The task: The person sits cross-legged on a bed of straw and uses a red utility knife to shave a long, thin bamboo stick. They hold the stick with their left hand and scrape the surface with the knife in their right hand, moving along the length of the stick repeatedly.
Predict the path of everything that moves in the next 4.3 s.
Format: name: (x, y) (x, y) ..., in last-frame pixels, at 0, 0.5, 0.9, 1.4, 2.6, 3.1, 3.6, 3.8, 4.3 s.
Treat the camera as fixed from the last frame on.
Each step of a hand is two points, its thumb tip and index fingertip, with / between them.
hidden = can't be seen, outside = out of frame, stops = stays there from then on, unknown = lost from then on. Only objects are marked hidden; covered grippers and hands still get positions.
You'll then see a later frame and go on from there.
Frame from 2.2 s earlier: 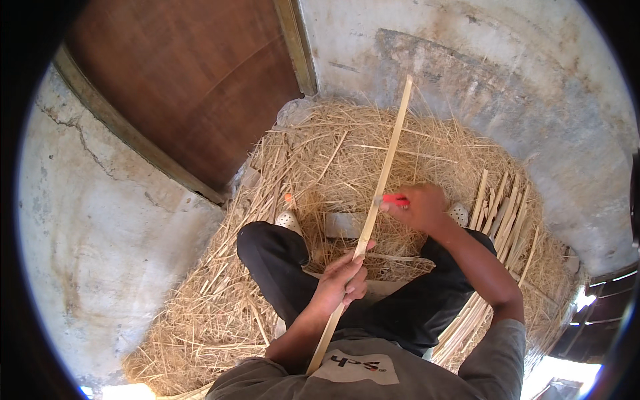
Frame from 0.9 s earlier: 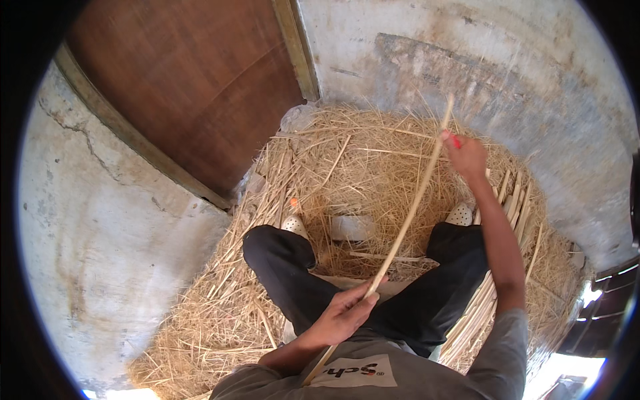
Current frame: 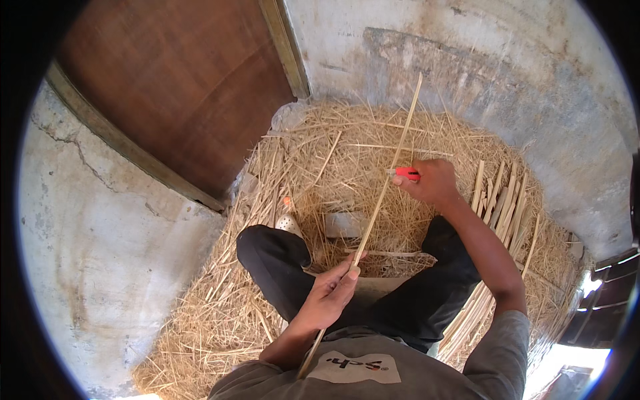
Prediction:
long bamboo strip: (371, 224) (372, 242) (378, 255) (356, 219) (367, 229) (371, 236) (375, 257) (374, 260) (310, 253)
red utility knife: (406, 173) (428, 148) (459, 140) (407, 188) (393, 209) (421, 155) (454, 124) (455, 124) (483, 151)
left hand: (357, 274)/(363, 253) (347, 302)/(355, 282) (335, 326)/(344, 307) (340, 260)/(359, 267) (345, 270)/(351, 292) (344, 286)/(345, 308) (328, 318)/(330, 340) (332, 310)/(333, 332) (288, 309)/(293, 329)
right hand: (395, 181)/(421, 180) (413, 147)/(429, 152) (448, 132)/(462, 146) (391, 196)/(413, 195) (379, 219)/(410, 215) (405, 156)/(429, 165) (439, 119)/(453, 130) (445, 120)/(460, 131) (472, 133)/(485, 152)

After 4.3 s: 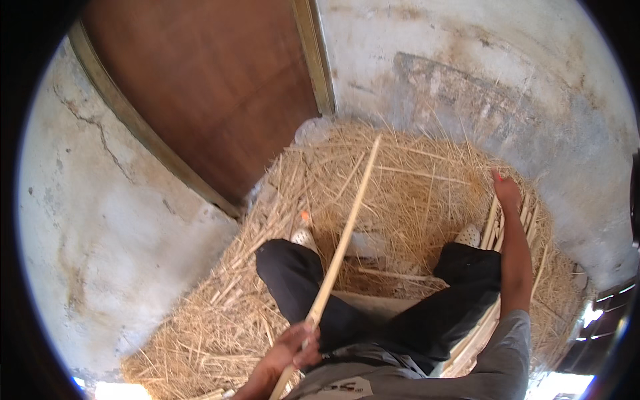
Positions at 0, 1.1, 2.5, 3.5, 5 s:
long bamboo strip: (335, 266) (379, 233) (377, 235) (388, 256) (387, 247)
red utility knife: (499, 177) (408, 201) (399, 230) (453, 157) (427, 193)
left hand: (309, 318)/(312, 338) (363, 279)/(369, 298) (366, 276)/(365, 293) (353, 324)/(352, 334) (364, 305)/(363, 319)
right hand: (490, 160)/(500, 179) (393, 208)/(420, 204) (389, 244)/(411, 232) (441, 153)/(455, 159) (412, 198)/(434, 198)

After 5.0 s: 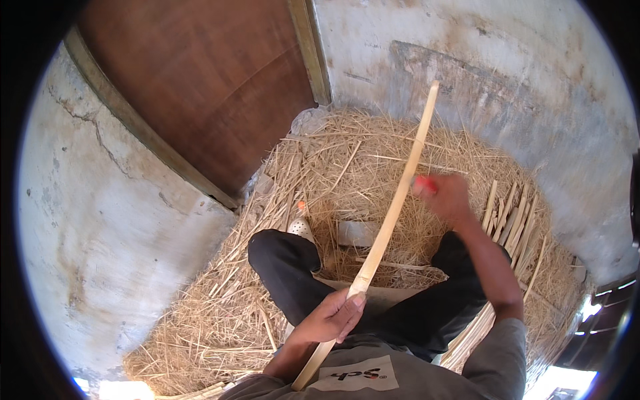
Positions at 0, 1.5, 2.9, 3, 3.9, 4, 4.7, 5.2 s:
long bamboo strip: (383, 238) (383, 244) (377, 231) (376, 233) (398, 262) (426, 292) (392, 235) (375, 215)
red utility knife: (425, 184) (438, 173) (398, 223) (403, 212) (479, 140) (501, 142) (418, 187) (397, 222)
left hand: (359, 297)/(359, 311) (349, 309)/(354, 319) (360, 296)/(360, 301) (359, 295)/(359, 301) (353, 340)/(355, 337) (351, 365)/(355, 359) (375, 297)/(375, 267) (363, 277)/(361, 247)
right hand: (410, 189)/(432, 189) (426, 176)/(446, 183) (387, 235)/(415, 221) (388, 227)/(417, 214) (469, 131)/(479, 144) (491, 128)/(495, 150) (398, 206)/(423, 204) (383, 238)/(414, 223)

